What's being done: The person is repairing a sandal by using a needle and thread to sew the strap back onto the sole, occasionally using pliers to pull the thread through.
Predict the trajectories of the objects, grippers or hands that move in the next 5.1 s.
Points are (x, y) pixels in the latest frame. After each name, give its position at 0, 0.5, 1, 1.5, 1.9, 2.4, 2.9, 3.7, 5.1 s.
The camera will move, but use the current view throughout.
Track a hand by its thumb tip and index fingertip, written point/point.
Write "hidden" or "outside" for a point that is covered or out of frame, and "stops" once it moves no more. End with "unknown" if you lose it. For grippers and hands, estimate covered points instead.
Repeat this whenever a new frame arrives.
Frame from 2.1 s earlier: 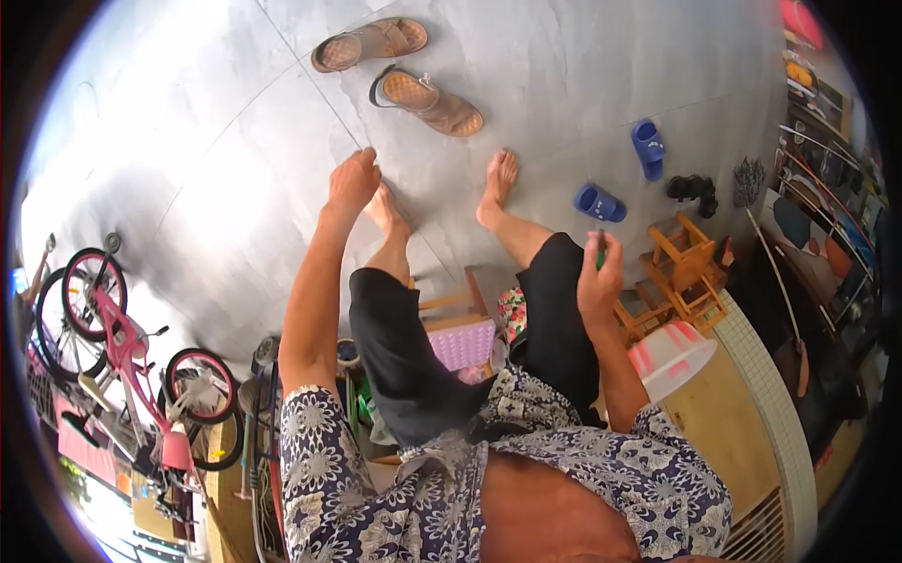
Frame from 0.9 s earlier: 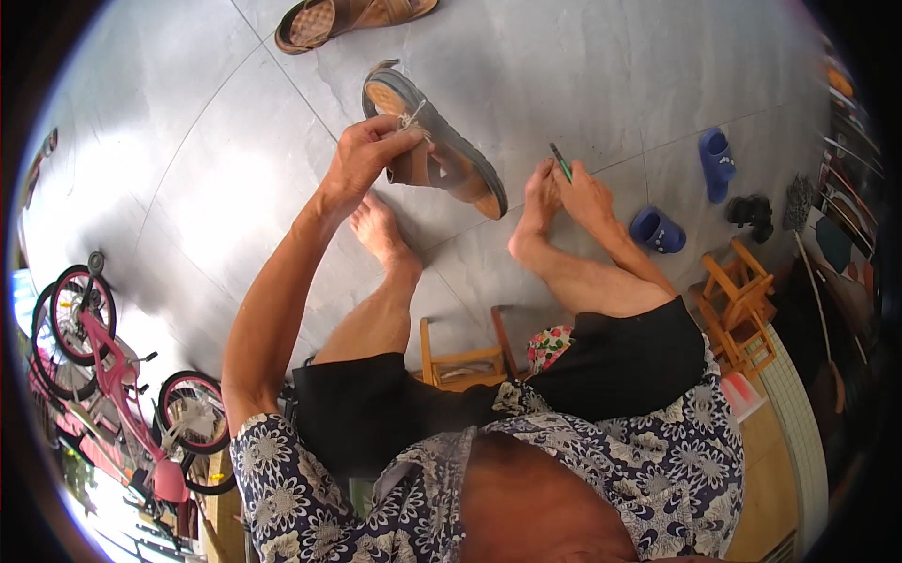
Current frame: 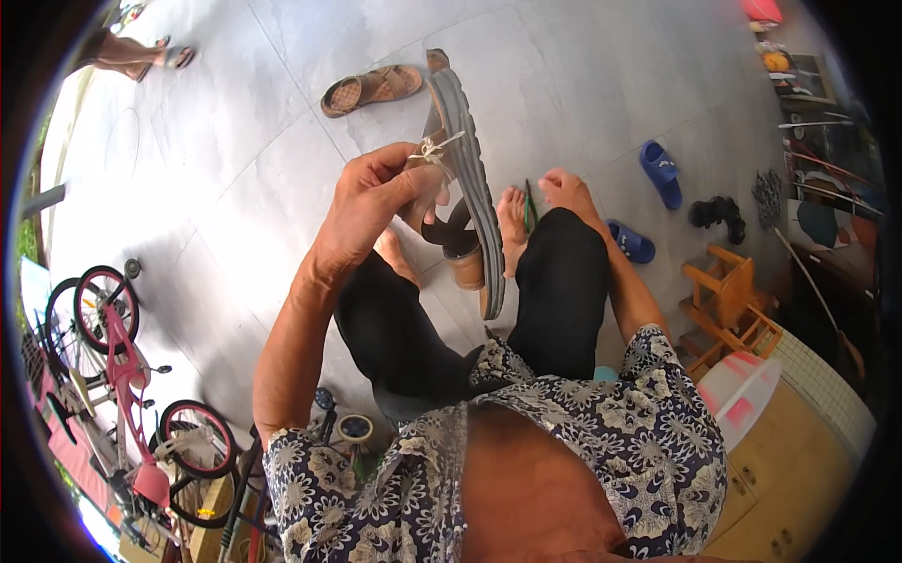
brown leather sandal: (462, 186) (489, 281) (475, 284) (487, 282) (495, 275) (514, 260) (523, 259) (527, 255) (546, 243)
white thread: (433, 149) (468, 240) (463, 273) (462, 265) (469, 251) (495, 236) (507, 234) (505, 227) (530, 208)
left hand: (433, 170)/(443, 177) (476, 269)/(480, 253) (472, 282)/(470, 261) (465, 276)/(475, 259) (466, 263)/(484, 252) (477, 241)/(498, 236) (487, 239)/(508, 234) (490, 234)/(510, 226) (513, 217)/(531, 201)
right hand: (540, 181)/(547, 180) (510, 256)/(508, 219) (481, 318)/(478, 312) (498, 276)/(498, 260) (488, 260)/(489, 250) (536, 243)/(527, 238) (553, 239)/(560, 214) (525, 239)/(524, 222) (567, 196)/(560, 189)

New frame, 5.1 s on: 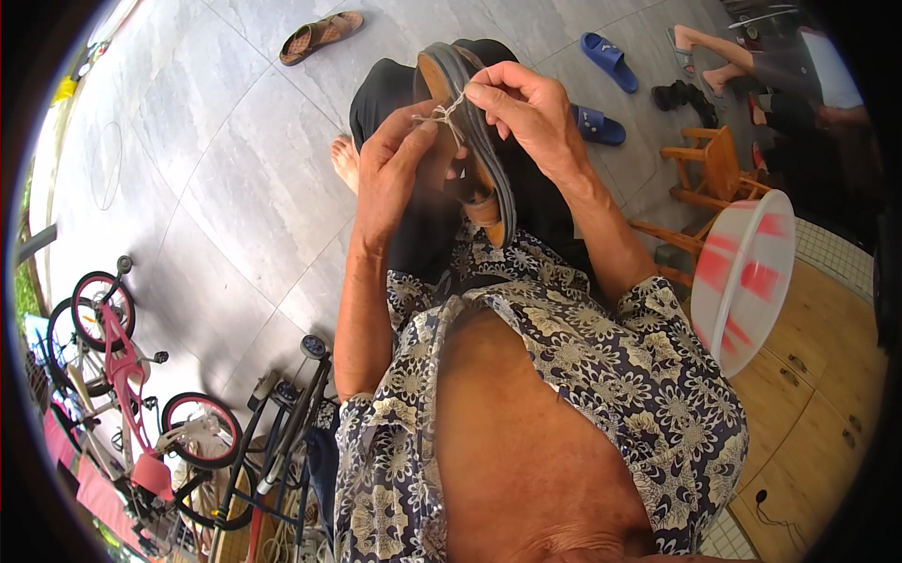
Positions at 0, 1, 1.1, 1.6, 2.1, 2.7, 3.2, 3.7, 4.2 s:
brown leather sandal: (469, 145) (472, 135) (472, 133) (473, 120) (472, 118) (474, 116) (476, 106) (474, 102) (470, 99)
white thread: (444, 114) (439, 97) (443, 96) (450, 94) (456, 91) (448, 84) (451, 85) (462, 79) (467, 82)
left hand: (429, 123)/(446, 112) (436, 117)/(448, 105) (443, 119)/(452, 106) (447, 117)/(451, 100) (454, 113)/(453, 94) (442, 105)/(450, 89) (450, 103)/(454, 85) (460, 99)/(460, 83) (462, 95)/(457, 81)
right hand: (475, 91)/(470, 93) (458, 115)/(462, 107) (460, 114)/(465, 106) (504, 86)/(506, 84) (476, 79)/(474, 88) (475, 106)/(479, 98) (490, 86)/(494, 79) (479, 89)/(482, 84) (485, 89)/(476, 91)

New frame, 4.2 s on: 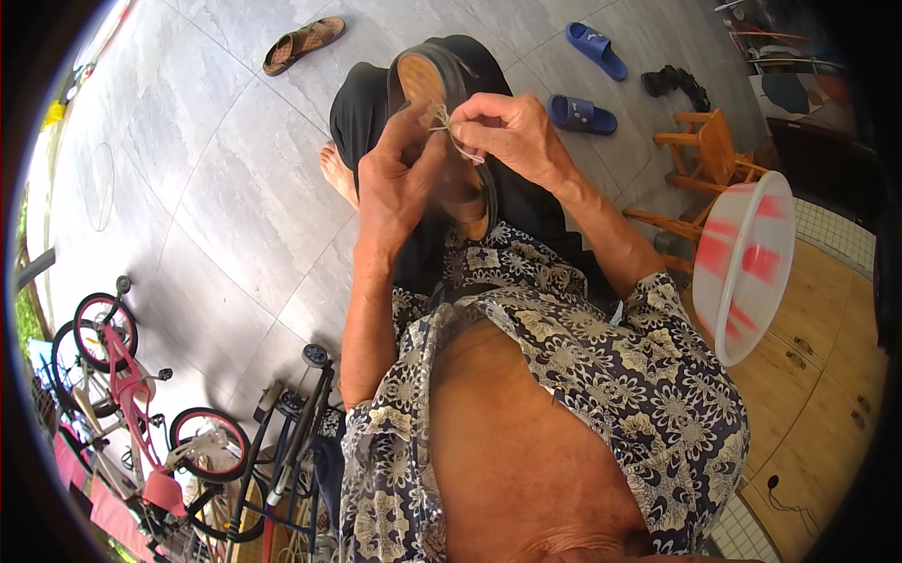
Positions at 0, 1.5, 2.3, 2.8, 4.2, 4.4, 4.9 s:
brown leather sandal: (447, 141) (440, 130) (439, 126) (435, 128) stops
white thread: (443, 122) (420, 99) (414, 98) (411, 102) (406, 101) (415, 104) (416, 105)
left hand: (438, 137)/(432, 120) (422, 115)/(408, 87) (409, 108)/(399, 87) (404, 114)/(395, 89) (399, 113)/(401, 87) (405, 112)/(406, 97) (406, 110)/(406, 106)
right hand: (462, 130)/(452, 131) (435, 113)/(443, 103) (482, 87)/(483, 79) (439, 96)/(438, 88) (419, 108)/(421, 99) (424, 106)/(427, 96) (427, 102)/(429, 100)

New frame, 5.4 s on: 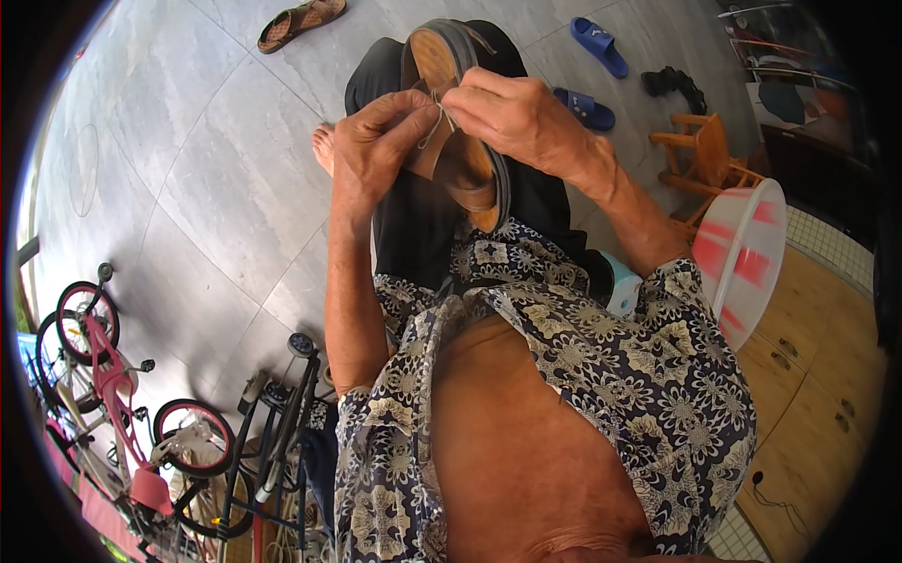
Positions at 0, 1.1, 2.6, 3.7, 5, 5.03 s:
brown leather sandal: (458, 129) (454, 124) (449, 124) (439, 116) (440, 106) (439, 106)
white thread: (441, 110) (446, 106) (439, 106) (415, 99) (417, 88) (416, 88)
left hand: (430, 113)/(432, 106) (426, 111)/(427, 103) (424, 118)/(422, 102) (416, 119)/(423, 119) (416, 112)/(397, 74) (416, 112)/(397, 74)
right hand: (454, 115)/(464, 109) (466, 105)/(470, 98) (460, 111)/(473, 97) (448, 93)/(458, 84) (443, 78)/(441, 68) (441, 81)/(440, 70)

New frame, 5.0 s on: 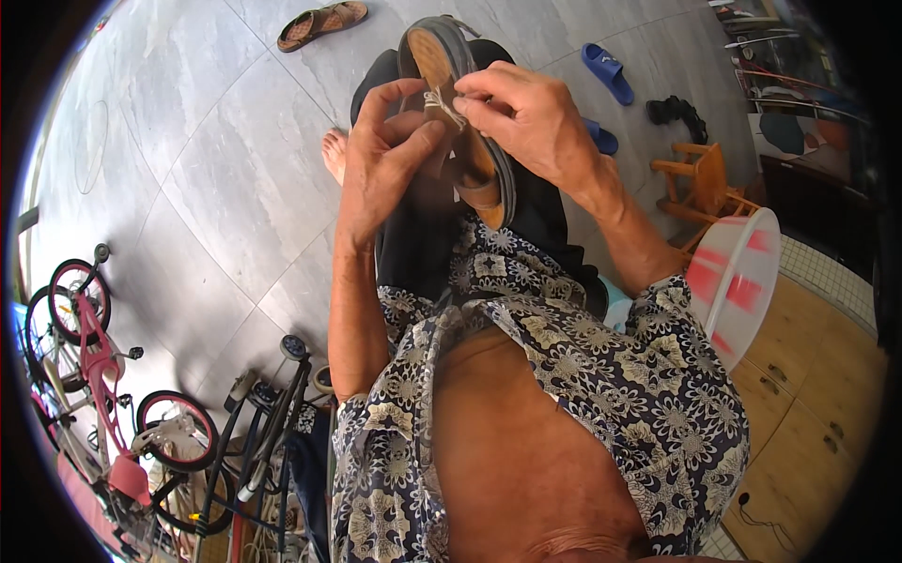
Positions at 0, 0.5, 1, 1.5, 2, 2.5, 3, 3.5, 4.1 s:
right hand: (467, 101)/(466, 90) (460, 114)/(471, 111) (467, 103)/(462, 102) (464, 115)/(461, 100) (488, 92)/(489, 81) (467, 99)/(471, 92) (462, 99)/(465, 89) (461, 102)/(456, 85) (466, 107)/(463, 72)

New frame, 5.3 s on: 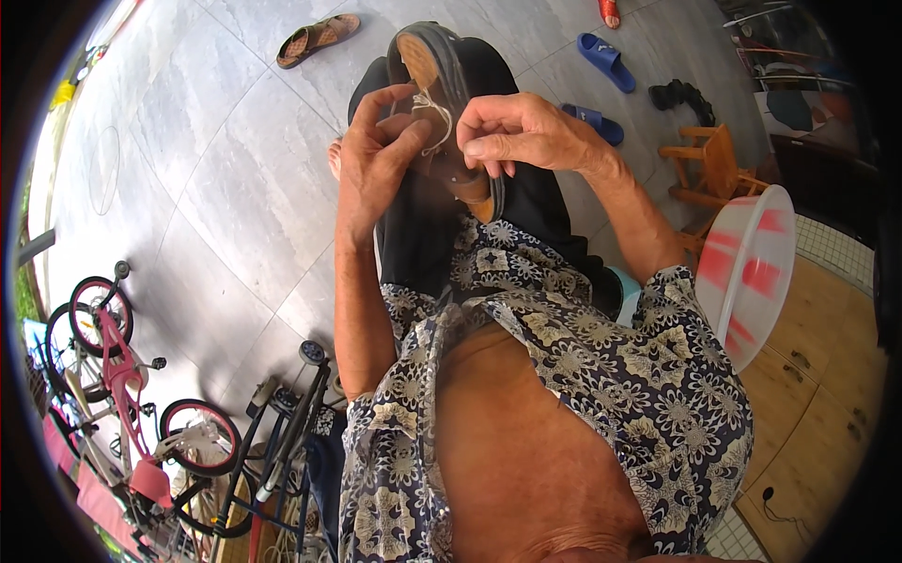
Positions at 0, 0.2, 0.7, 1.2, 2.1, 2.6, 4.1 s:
right hand: (471, 150)/(467, 150) (462, 120)/(474, 112) (475, 95)/(476, 85) (448, 122)/(451, 109) (449, 118)/(455, 112) (459, 112)/(462, 108) (457, 106)/(461, 100)

